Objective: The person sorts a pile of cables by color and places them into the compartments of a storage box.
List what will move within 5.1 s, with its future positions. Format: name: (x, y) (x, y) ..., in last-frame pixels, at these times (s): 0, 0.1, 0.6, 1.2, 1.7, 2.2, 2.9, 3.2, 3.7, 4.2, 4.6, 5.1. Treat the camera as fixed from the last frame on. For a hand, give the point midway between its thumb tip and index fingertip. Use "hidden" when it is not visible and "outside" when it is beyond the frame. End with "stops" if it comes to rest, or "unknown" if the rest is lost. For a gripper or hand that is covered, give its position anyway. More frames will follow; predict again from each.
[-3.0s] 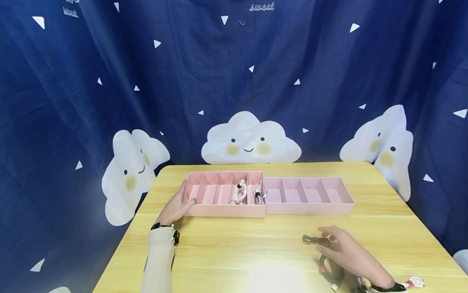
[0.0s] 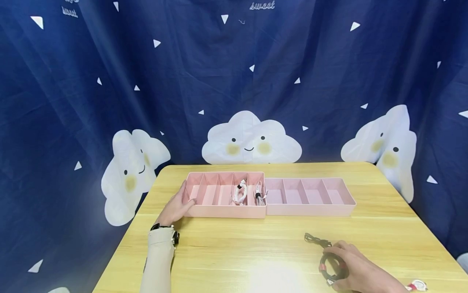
coiled black cable with red tie: (333, 268) (333, 268) (334, 265) (336, 257) (336, 251) (336, 247) (336, 240) (336, 236) (335, 231) (334, 227) (333, 225) (332, 221)
right hand: (326, 274) (327, 274) (329, 272) (330, 263) (331, 255) (330, 252) (330, 246) (329, 245) (330, 238) (329, 235) (327, 235) (326, 232)

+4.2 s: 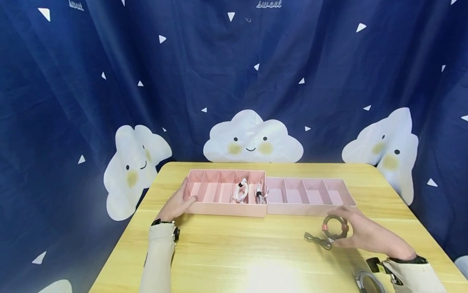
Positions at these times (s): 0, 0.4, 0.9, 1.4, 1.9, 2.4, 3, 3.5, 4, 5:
coiled black cable with red tie: (335, 227) (334, 225) (333, 221) (330, 217) (328, 215) (327, 214) (325, 209) (321, 205) (316, 200) (307, 194)
right hand: (329, 235) (328, 235) (327, 232) (324, 228) (322, 224) (321, 224) (321, 217) (316, 213) (311, 206) (302, 199)

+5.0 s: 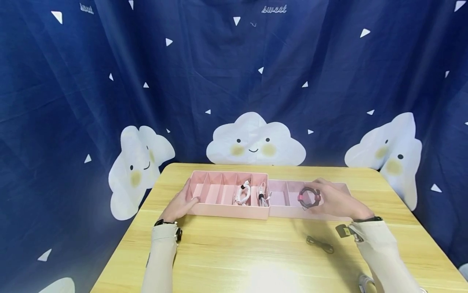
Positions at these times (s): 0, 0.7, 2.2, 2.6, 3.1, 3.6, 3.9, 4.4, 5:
coiled black cable with red tie: (309, 197) (301, 194) (291, 189) (289, 190) (286, 190) (284, 190) stops
right hand: (304, 202) (299, 197) (286, 192) (285, 192) (283, 192) (280, 193) stops

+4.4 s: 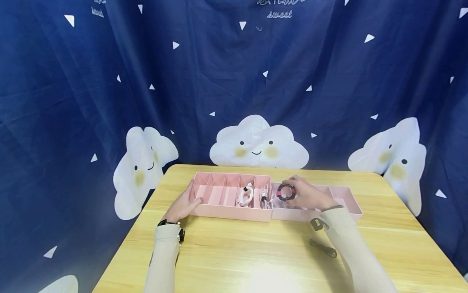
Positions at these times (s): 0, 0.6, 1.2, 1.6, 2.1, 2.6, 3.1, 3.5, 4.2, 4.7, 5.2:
coiled black cable with red tie: (286, 192) (284, 192) (284, 192) (284, 192) (283, 193) (282, 194) (280, 200) stops
right hand: (282, 196) (281, 195) (281, 194) (281, 195) (280, 195) (280, 195) (280, 193) (281, 193) (286, 192) (296, 190) (309, 194)

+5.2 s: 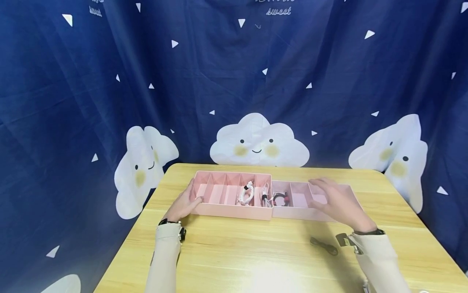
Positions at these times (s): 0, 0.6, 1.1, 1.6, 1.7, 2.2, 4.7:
right hand: (309, 192) (331, 202) (350, 212) (376, 225) (385, 231) (403, 254) unknown

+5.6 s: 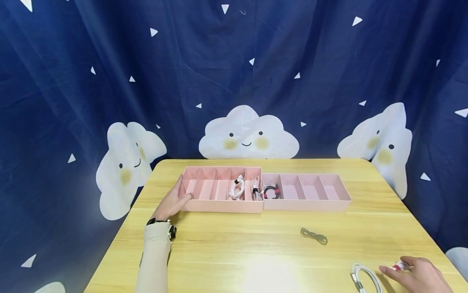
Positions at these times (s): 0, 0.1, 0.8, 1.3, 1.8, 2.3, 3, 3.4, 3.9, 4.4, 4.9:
small white cable with red tie: hidden (398, 265) (383, 249) (369, 238) (353, 224) (341, 210) (317, 194) (304, 186) (284, 180) (259, 174) (239, 174)

